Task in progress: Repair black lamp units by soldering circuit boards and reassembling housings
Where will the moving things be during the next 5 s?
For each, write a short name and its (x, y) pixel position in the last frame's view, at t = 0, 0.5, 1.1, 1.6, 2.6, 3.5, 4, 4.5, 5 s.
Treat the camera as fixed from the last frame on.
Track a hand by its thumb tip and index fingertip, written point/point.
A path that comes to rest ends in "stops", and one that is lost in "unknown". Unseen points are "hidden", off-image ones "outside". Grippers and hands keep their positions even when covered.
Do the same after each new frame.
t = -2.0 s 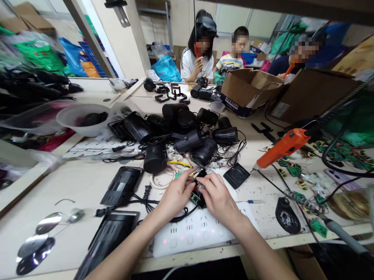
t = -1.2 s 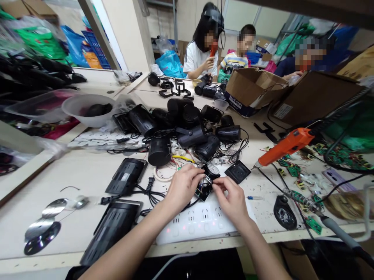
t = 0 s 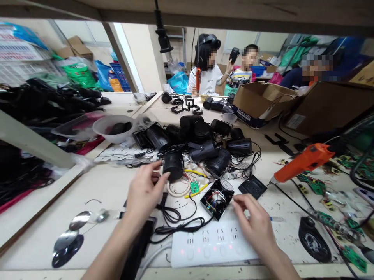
curved black housing cover: (146, 189) (146, 189) (204, 203) (252, 198) (260, 202) stops
left hand: (169, 172)/(164, 164) (156, 192)/(145, 170) (205, 219)/(200, 180) (195, 197)/(198, 195) (204, 201)/(209, 194) (202, 198)/(210, 198) (201, 200)/(209, 198) (198, 199)/(204, 196) (202, 197)/(210, 196)
right hand: (236, 203)/(233, 203) (254, 210)/(251, 210) (191, 249)/(204, 206) (246, 210)/(257, 187) (215, 202)/(211, 196) (208, 209)/(207, 207) (219, 207)/(212, 198) (262, 208)/(269, 194) (216, 207)/(210, 201)

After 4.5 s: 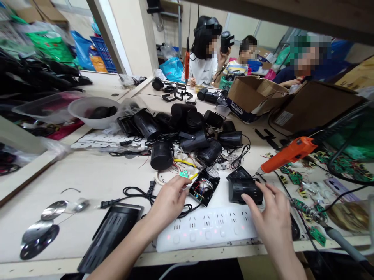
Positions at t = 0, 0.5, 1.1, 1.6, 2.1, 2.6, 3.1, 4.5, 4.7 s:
black lamp housing with circuit board and power cord: (204, 187) (203, 183) (203, 182) (204, 180) (206, 181) (207, 180) (206, 186) (197, 190) (197, 190)
left hand: (186, 188)/(192, 185) (190, 186)/(198, 185) (191, 189)/(200, 190) (192, 188)/(198, 194) (198, 185)/(200, 189) (196, 184)/(200, 188) (194, 185)/(197, 185) (172, 195)/(175, 190) (169, 196)/(173, 191)
right hand: (246, 195)/(253, 183) (203, 195)/(197, 190) (200, 195)/(199, 198) (202, 197)/(198, 197) (204, 196)/(199, 199) (202, 196)/(197, 198) (249, 191)/(263, 177) (228, 187)/(250, 178) (229, 187)/(248, 177)

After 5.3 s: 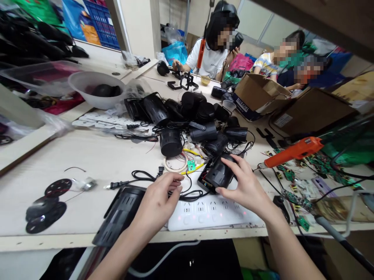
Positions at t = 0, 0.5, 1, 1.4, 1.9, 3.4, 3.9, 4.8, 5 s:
black lamp housing with circuit board and power cord: (205, 180) (205, 180) hidden hidden hidden (215, 173) stops
curved black housing cover: (219, 173) (215, 173) (215, 173) (215, 174) (215, 174) (254, 177) (254, 177) (254, 177) (250, 181)
left hand: (180, 185)/(183, 181) (183, 187)/(184, 182) (186, 187)/(185, 181) (191, 185)/(191, 180) (208, 189)/(202, 170) (204, 188)/(205, 192) (202, 186)/(202, 191) (197, 189)/(199, 195) (197, 189)/(198, 194)
right hand: (221, 185)/(223, 160) (213, 189)/(215, 161) (211, 192)/(213, 162) (209, 191)/(212, 161) (210, 192)/(212, 162) (214, 187)/(213, 187) (212, 187)/(208, 186) (242, 183)/(240, 177) (248, 180)/(261, 173)

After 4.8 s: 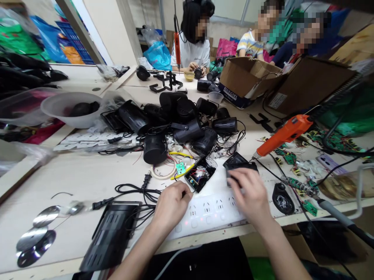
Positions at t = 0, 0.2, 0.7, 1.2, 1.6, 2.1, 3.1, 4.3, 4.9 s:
black lamp housing with circuit board and power cord: (200, 174) (200, 175) (199, 175) (200, 175) (199, 175) (194, 185) (196, 184) stops
curved black housing cover: (242, 170) (242, 175) (239, 172) (245, 173) (232, 169) (202, 173) stops
right hand: (231, 180)/(229, 173) (240, 175)/(254, 164) (231, 177)/(246, 170) (236, 179)/(249, 162) (225, 182)/(236, 159) (202, 188)/(207, 162) (199, 190)/(204, 162) (198, 186)/(204, 162) (198, 189)/(205, 161)

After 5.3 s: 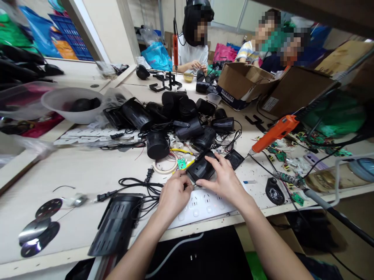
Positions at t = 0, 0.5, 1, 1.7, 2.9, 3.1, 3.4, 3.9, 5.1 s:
black lamp housing with circuit board and power cord: (198, 176) (198, 175) (198, 176) (198, 176) (200, 171) (203, 176) (205, 169) (209, 170) (166, 139)
curved black housing cover: (202, 167) (202, 166) (202, 168) (201, 168) (201, 166) (204, 171) (205, 165) (209, 165) (166, 133)
left hand: (189, 185)/(191, 190) (189, 184)/(192, 190) (189, 184)/(192, 190) (189, 186)/(192, 191) (204, 167)/(201, 168) (210, 174)/(205, 170) (212, 170)/(208, 164) (215, 163)/(211, 165) (170, 131)/(170, 133)
right hand: (198, 181)/(206, 157) (198, 181)/(204, 157) (199, 180)/(204, 156) (198, 182)/(204, 157) (213, 164)/(208, 162) (207, 164)/(208, 163) (209, 161)/(210, 158) (220, 181)/(220, 177) (184, 184)/(169, 190)

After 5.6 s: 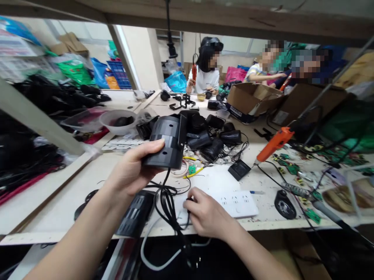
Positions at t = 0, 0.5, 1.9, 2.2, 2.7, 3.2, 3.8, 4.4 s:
black lamp housing with circuit board and power cord: (166, 145) outside (253, 252) (254, 252) (255, 253) (254, 253) (255, 254) (270, 272)
curved black housing cover: (165, 141) outside (253, 251) (254, 250) (255, 251) (254, 251) (255, 252) (270, 269)
left hand: (169, 145)/(167, 146) (270, 268)/outside (254, 234)/(259, 246) (253, 233)/(260, 246) (255, 234)/(260, 246) (254, 234)/(259, 246) (254, 234)/(259, 249) (282, 269)/(270, 227)
right hand: (196, 212)/(185, 215) (275, 210)/(266, 202) (239, 200)/(236, 201) (237, 198)/(235, 199) (236, 200)/(235, 203) (236, 201)/(235, 202) (238, 199)/(239, 197) outside/(324, 268)

